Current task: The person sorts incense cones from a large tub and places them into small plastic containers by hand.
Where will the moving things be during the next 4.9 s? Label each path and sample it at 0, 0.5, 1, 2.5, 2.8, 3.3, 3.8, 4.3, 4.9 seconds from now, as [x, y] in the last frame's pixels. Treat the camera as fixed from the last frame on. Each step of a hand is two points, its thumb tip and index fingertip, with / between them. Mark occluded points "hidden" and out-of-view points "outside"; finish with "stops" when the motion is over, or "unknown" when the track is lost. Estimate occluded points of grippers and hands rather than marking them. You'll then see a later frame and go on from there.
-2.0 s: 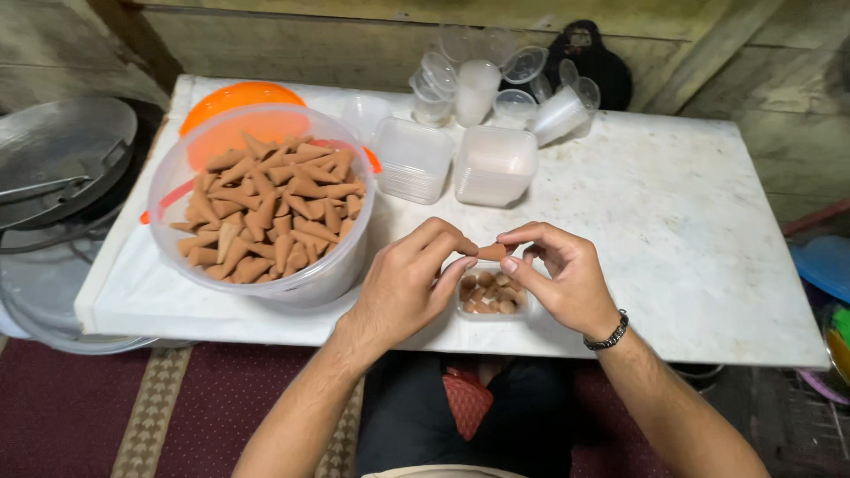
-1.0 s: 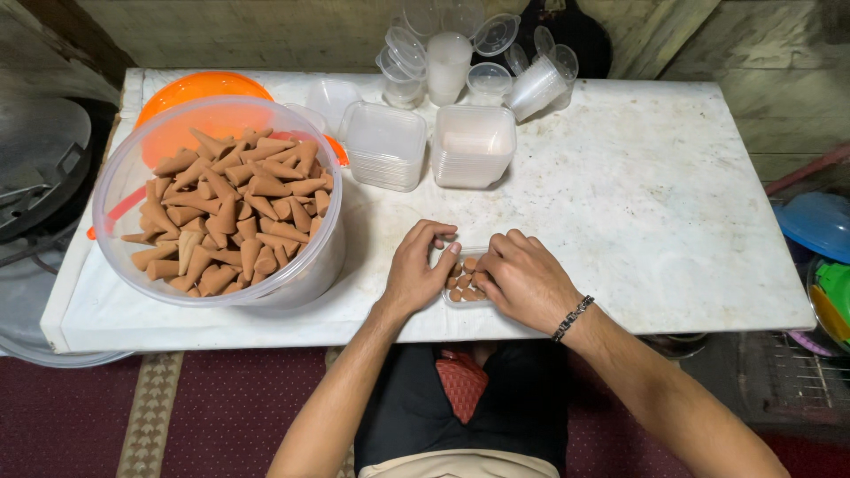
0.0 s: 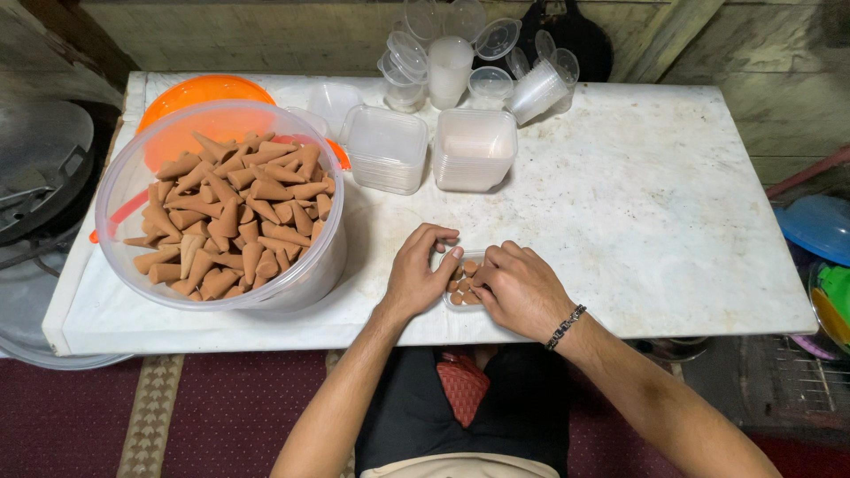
brown incense cone: hidden hidden hidden hidden hidden [432, 257] [492, 260] [497, 285] [483, 294]
left hand: [459, 251]/[457, 238] [460, 250]/[457, 237] [457, 249]/[456, 237] [224, 219]/[218, 200] [226, 220]/[217, 213] [424, 266]/[421, 257] [478, 271]/[476, 256] [479, 302]/[461, 220] [471, 300]/[450, 216]
right hand: [481, 292]/[485, 290] [487, 288]/[490, 288] [494, 284]/[495, 281] [238, 166]/[216, 156] [246, 157]/[224, 151] [451, 268]/[445, 230] [505, 270]/[509, 255] [507, 297]/[501, 285] [489, 302]/[487, 290]

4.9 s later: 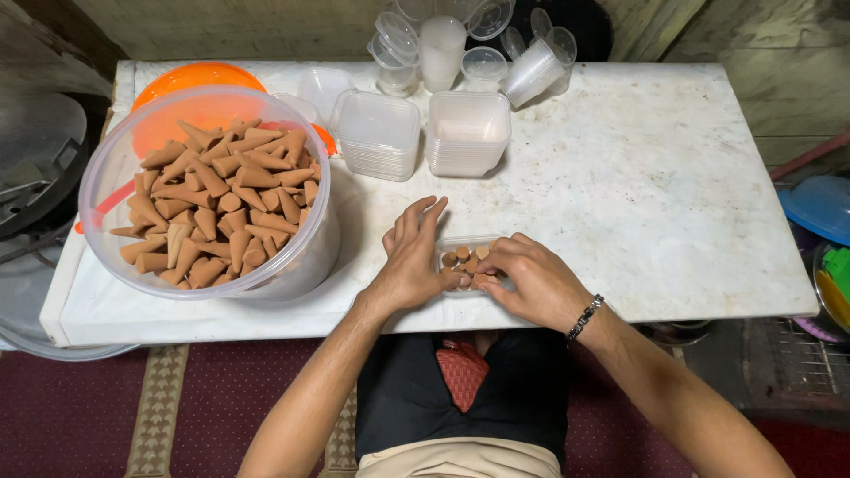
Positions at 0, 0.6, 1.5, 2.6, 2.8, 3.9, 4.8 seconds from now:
left hand: [468, 286]/[446, 202] [467, 284]/[445, 206] [464, 288]/[459, 284] [461, 263]/[461, 254] stops
right hand: [486, 288]/[484, 276] [482, 288]/[481, 282] [485, 284]/[486, 283] [501, 269]/[498, 266] [502, 268]/[498, 266] [478, 261]/[478, 254] [478, 254]/[487, 251]

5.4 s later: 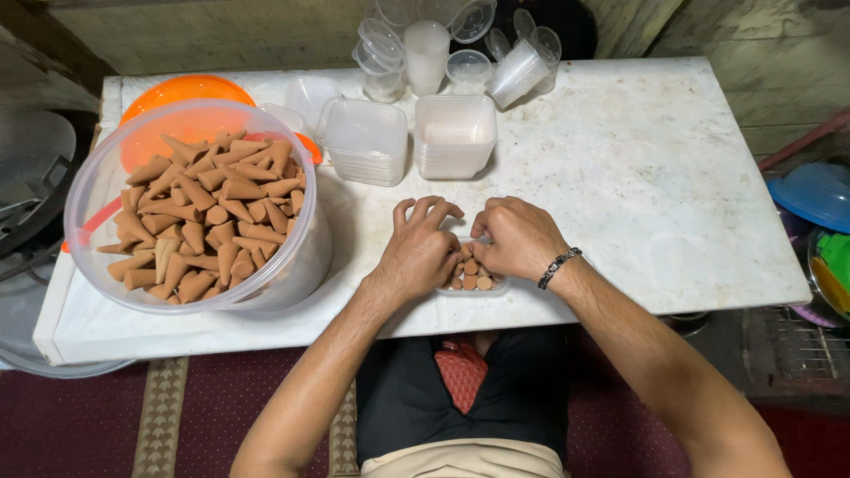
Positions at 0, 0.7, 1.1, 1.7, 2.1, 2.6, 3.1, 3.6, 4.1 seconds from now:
left hand: [456, 260]/[452, 253] [456, 262]/[452, 255] [455, 258]/[450, 254] [399, 246]/[398, 226] [200, 212]/[198, 193] [145, 214]/[142, 208] [194, 260]/[186, 255] [178, 255]/[159, 253] [440, 232]/[438, 225]
right hand: [476, 247]/[482, 242] [474, 252]/[480, 252] [475, 247]/[477, 247] [455, 212]/[450, 205] [289, 174]/[279, 170] [223, 136]/[180, 112] [230, 147]/[194, 126] [248, 203]/[230, 169] [486, 222]/[482, 195]

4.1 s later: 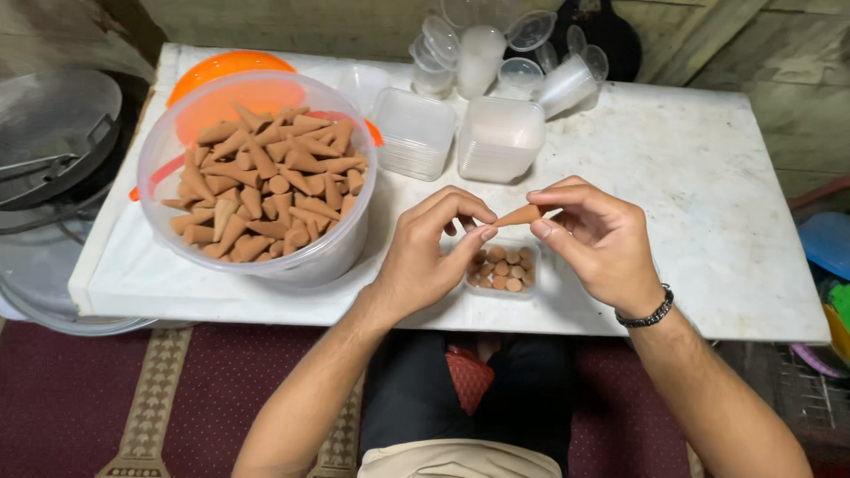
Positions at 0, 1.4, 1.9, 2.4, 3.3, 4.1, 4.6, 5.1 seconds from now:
brown incense cone: [521, 215] [488, 261] [488, 262] [487, 260] hidden hidden hidden hidden
left hand: [491, 227]/[492, 219] [475, 247]/[477, 221] [476, 246]/[478, 222] [477, 246]/[477, 223] [383, 226]/[386, 194] [240, 228]/[246, 200] [223, 231]/[226, 213] [284, 224]/[282, 215]
right hand: [534, 223]/[533, 196] [496, 273]/[491, 259] [496, 273]/[493, 259] [498, 267]/[497, 260] [429, 174]/[421, 155] [292, 137]/[276, 128] [296, 137]/[280, 129] [361, 221]/[352, 181]

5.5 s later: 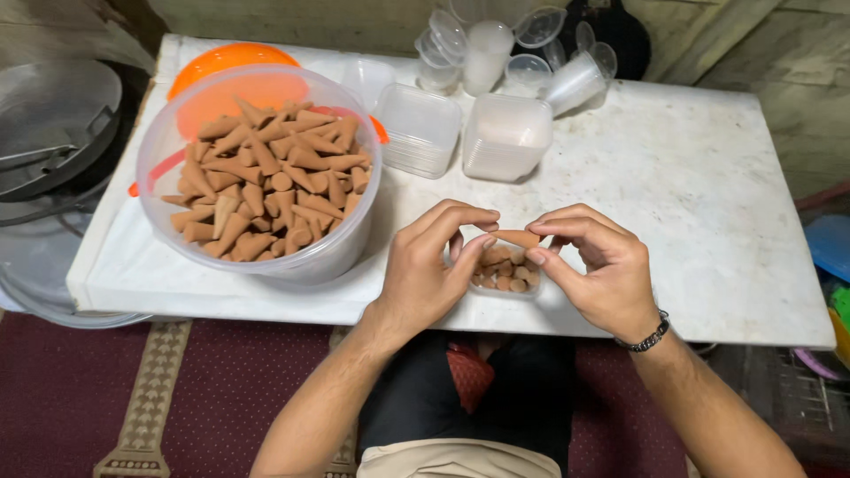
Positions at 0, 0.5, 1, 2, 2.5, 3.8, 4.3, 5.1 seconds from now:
brown incense cone: [517, 238] [494, 269] [485, 269] hidden hidden hidden hidden hidden
brown incense cone: hidden hidden hidden hidden hidden [245, 149] [479, 276] hidden
left hand: [488, 235]/[495, 217] [472, 264]/[470, 212] [473, 264]/[471, 214] [473, 262]/[478, 234] [466, 266]/[471, 229] [277, 164]/[262, 153] [476, 290]/[477, 283] [484, 291]/[480, 287]
right hand: [531, 248]/[531, 227] [504, 275]/[501, 268] [488, 279]/[490, 278] [488, 273]/[494, 271] [490, 275]/[494, 272] [487, 276]/[484, 269] [507, 274]/[490, 272] [517, 276]/[489, 271]

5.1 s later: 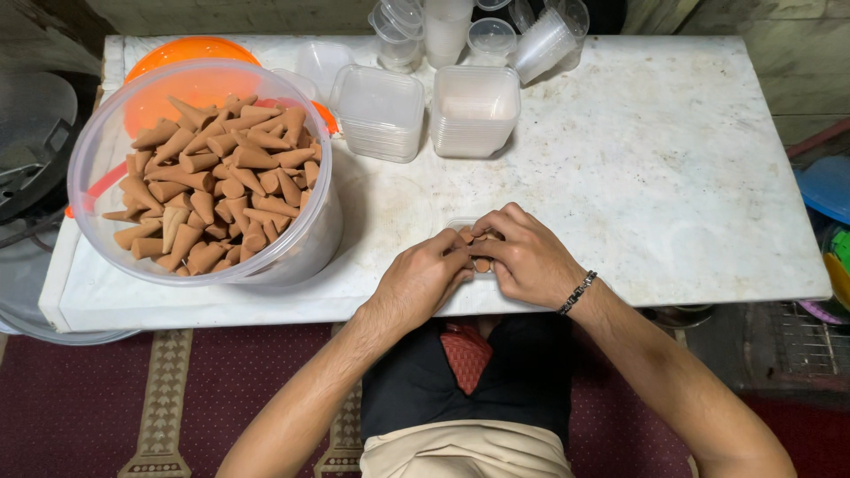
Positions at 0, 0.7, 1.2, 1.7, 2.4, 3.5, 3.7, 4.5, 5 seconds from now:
brown incense cone: hidden hidden hidden hidden hidden hidden hidden [220, 189] [461, 225]
left hand: [468, 274]/[464, 271] [462, 271]/[455, 275] [470, 271]/[467, 269] [430, 224]/[432, 228] [410, 187]/[408, 169] [130, 163]/[135, 139] [142, 167]/[140, 147] [231, 202]/[205, 185] [457, 235]/[454, 209]
right hand: [501, 256]/[472, 254] [502, 257]/[470, 254] [512, 255]/[481, 255] [527, 223]/[514, 218] [487, 228]/[476, 226] [301, 158]/[264, 170] [262, 153]/[248, 158] [266, 184]/[228, 175] [471, 233]/[463, 224]

